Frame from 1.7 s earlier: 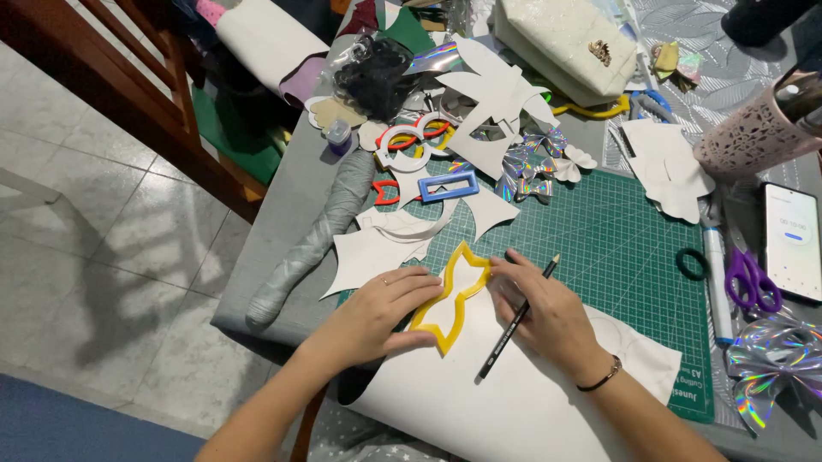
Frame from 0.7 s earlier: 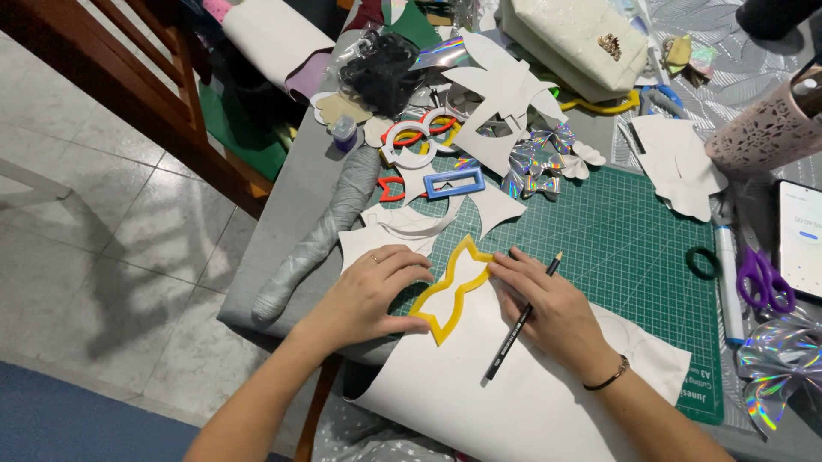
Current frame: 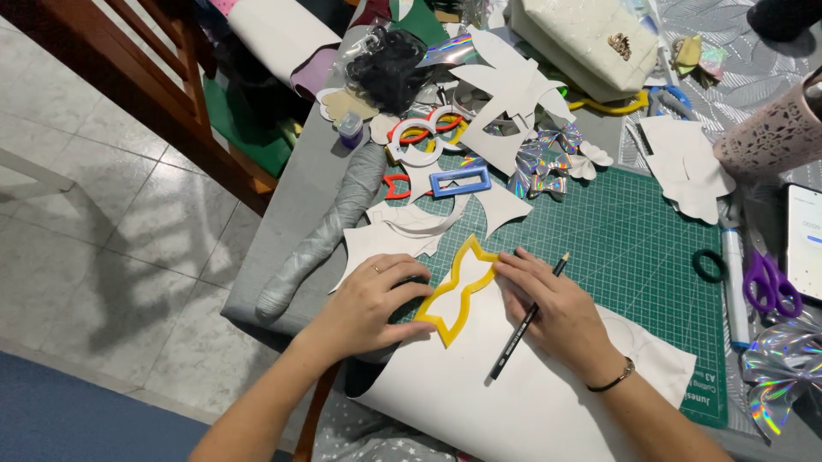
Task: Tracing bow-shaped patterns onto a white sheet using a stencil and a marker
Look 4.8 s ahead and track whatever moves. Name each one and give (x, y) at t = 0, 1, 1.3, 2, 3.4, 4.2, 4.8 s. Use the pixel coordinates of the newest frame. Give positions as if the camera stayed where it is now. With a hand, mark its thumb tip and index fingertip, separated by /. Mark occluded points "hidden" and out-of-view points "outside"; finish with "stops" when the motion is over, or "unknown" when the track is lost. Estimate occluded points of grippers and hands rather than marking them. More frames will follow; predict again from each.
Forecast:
black pencil: (528, 318) (523, 318) (523, 317) (557, 206) (529, 260) stops
left hand: (435, 327)/(430, 294) (428, 335)/(462, 249) stops
right hand: (504, 294)/(493, 270) (497, 293)/(490, 272) (497, 293)/(489, 269) (497, 232)/(509, 220) (472, 264)/(491, 263) (471, 266)/(492, 265) (469, 274)/(489, 272)

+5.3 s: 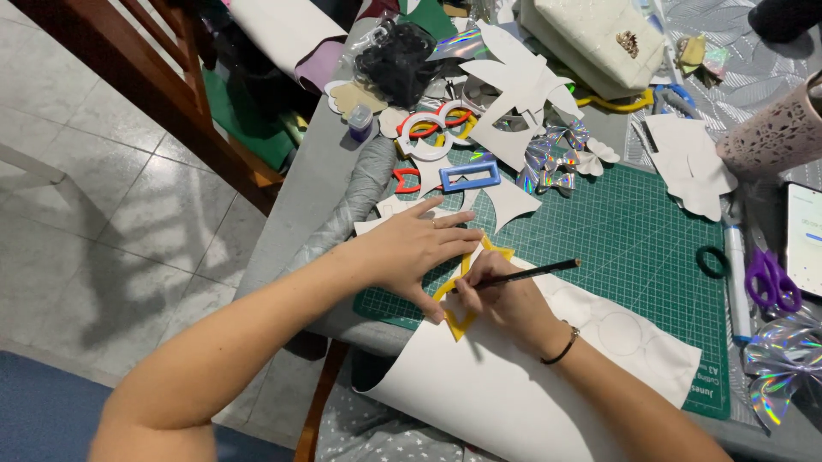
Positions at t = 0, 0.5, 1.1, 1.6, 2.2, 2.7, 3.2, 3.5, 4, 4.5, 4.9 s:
black pencil: (514, 276) (512, 276) (514, 275) (471, 247) (495, 232) (559, 273) (524, 295) (523, 296) (573, 295) (539, 237) (529, 244)
left hand: (443, 327)/(475, 250) (442, 322)/(475, 248) (443, 327)/(475, 247) (442, 328)/(469, 252) (443, 325)/(456, 254) (446, 329)/(474, 249) (461, 331)/(475, 248) (478, 329)/(479, 241) stops
right hand: (458, 285)/(477, 281) (454, 302)/(471, 294) (464, 309)/(479, 302) (460, 296)/(465, 293) (470, 281)/(474, 265) (522, 240)/(509, 219) (494, 273)/(504, 256) (494, 273)/(505, 257) (531, 259)/(519, 237) (489, 266)/(499, 259) (481, 271)/(490, 265)

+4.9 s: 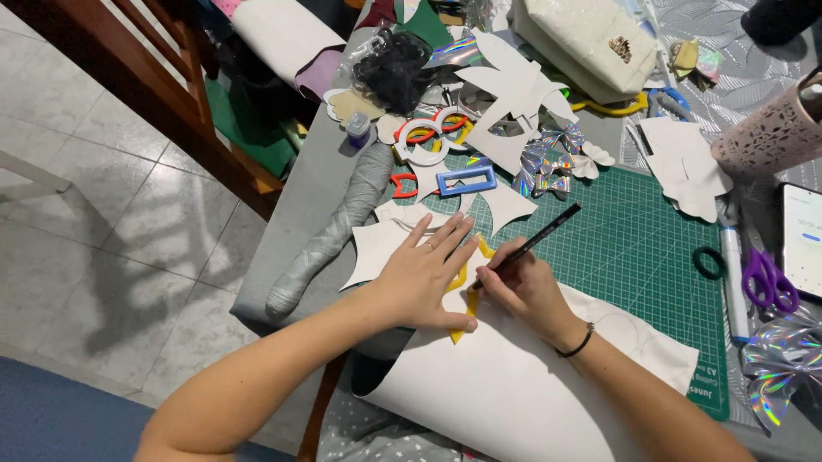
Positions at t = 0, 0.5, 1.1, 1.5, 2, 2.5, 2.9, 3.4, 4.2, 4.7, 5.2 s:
yellow bow-shaped stencil: (469, 289) (468, 287) (469, 286) (470, 287) (470, 286) (470, 286) (469, 286) (471, 285) (542, 256) (814, 356) (619, 332)
black pencil: (527, 248) (532, 240) (542, 231) (543, 239) (544, 241) (543, 240) (533, 260) (581, 295) (586, 262) (821, 439) (669, 376)
large white sheet: (527, 377) (527, 377) (527, 377) (527, 377) (527, 377) (527, 377) (527, 377) (527, 377) (527, 377) (526, 366) (515, 343)
left hand: (479, 329)/(476, 241) (482, 327)/(476, 240) (481, 327)/(476, 242) (482, 328)/(476, 242) (481, 328)/(476, 241) (483, 329)/(476, 242) (483, 328)/(476, 241) (489, 321)/(470, 232) (435, 306)/(434, 288) (533, 333)/(542, 256) (519, 265)/(507, 246)
right hand: (479, 274)/(488, 269) (486, 264)/(497, 260) (500, 256)/(512, 249) (503, 251)/(516, 246) (499, 251)/(513, 247) (498, 251)/(511, 246) (490, 254)/(494, 250) (556, 256)/(539, 234) (562, 257)/(545, 223) (781, 398)/(811, 351) (629, 357)/(640, 317)

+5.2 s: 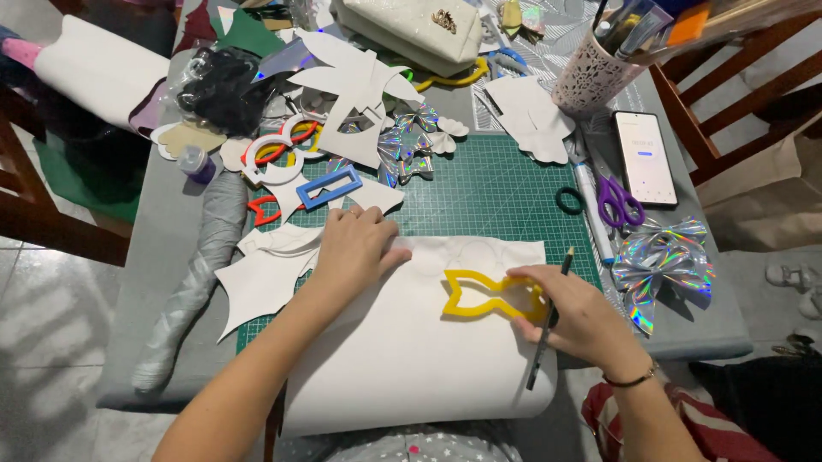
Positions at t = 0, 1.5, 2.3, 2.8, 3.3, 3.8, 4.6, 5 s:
black pencil: (550, 320) (557, 330) (560, 332) (563, 329) (563, 331) (634, 296) (541, 274) (543, 278)
left hand: (406, 254)/(392, 239) (471, 310)/(457, 266) (475, 310)/(460, 271) (476, 310)/(461, 271) stops
right hand: (516, 313)/(514, 274) (530, 314)/(545, 253) (533, 312)/(548, 254) (533, 314)/(551, 257) (533, 314)/(546, 261) (631, 269)/(576, 254) (481, 274)/(497, 271) (484, 280)/(501, 279)

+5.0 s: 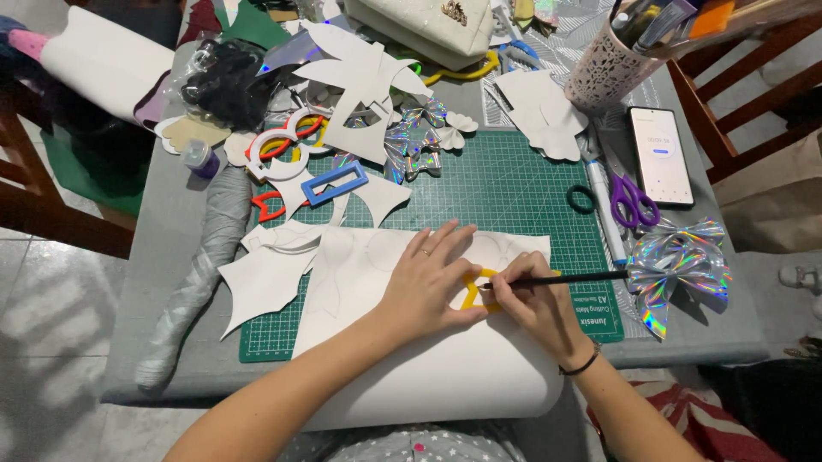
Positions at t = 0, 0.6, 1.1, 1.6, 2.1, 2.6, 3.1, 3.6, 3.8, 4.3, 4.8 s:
black pencil: (555, 280) (556, 276) (549, 279) (555, 238) (597, 250) (595, 264) (595, 247) (579, 276) (559, 281) (551, 280) (582, 281)
right hand: (494, 280)/(511, 280) (495, 279)/(511, 280) (489, 291)/(503, 291) (511, 275)/(524, 272) (547, 287)/(561, 282) (551, 291)/(561, 285) (546, 278)/(559, 269) (512, 280)/(521, 274) (496, 284)/(510, 275) (493, 285)/(504, 278) (525, 291)/(534, 285)

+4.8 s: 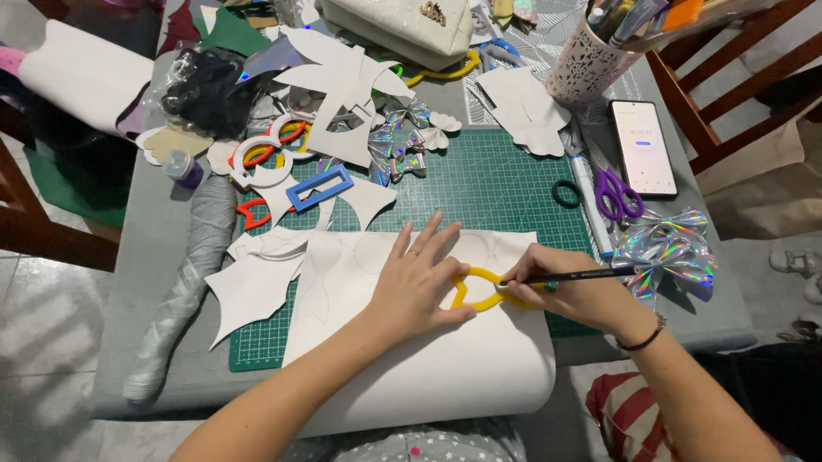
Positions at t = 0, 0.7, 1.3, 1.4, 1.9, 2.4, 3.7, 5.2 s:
yellow bow-shaped stencil: (501, 289) (502, 289) (501, 288) (502, 288) (501, 288) (543, 235) (258, 163) (257, 165)
black pencil: (568, 276) (595, 249) (590, 276) (592, 276) (570, 306) (596, 306) (324, 171) (505, 128)
stack of white scalloped cutouts: (523, 109) (523, 109) (523, 109) (523, 109) (523, 109) (523, 109) (523, 109) (519, 80)
left hand: (476, 312)/(465, 272) (476, 312)/(465, 272) (478, 312)/(465, 271) (478, 311)/(465, 271) (479, 313)/(466, 273) (404, 229)/(412, 205) (434, 248)/(420, 266) (430, 241)/(416, 262)
right hand: (512, 288)/(520, 282) (548, 272)/(555, 263) (539, 283)/(554, 278) (539, 282)/(554, 279) (540, 303)/(538, 256) (570, 278)/(589, 227) (304, 175)/(282, 132) (527, 113)/(534, 113)

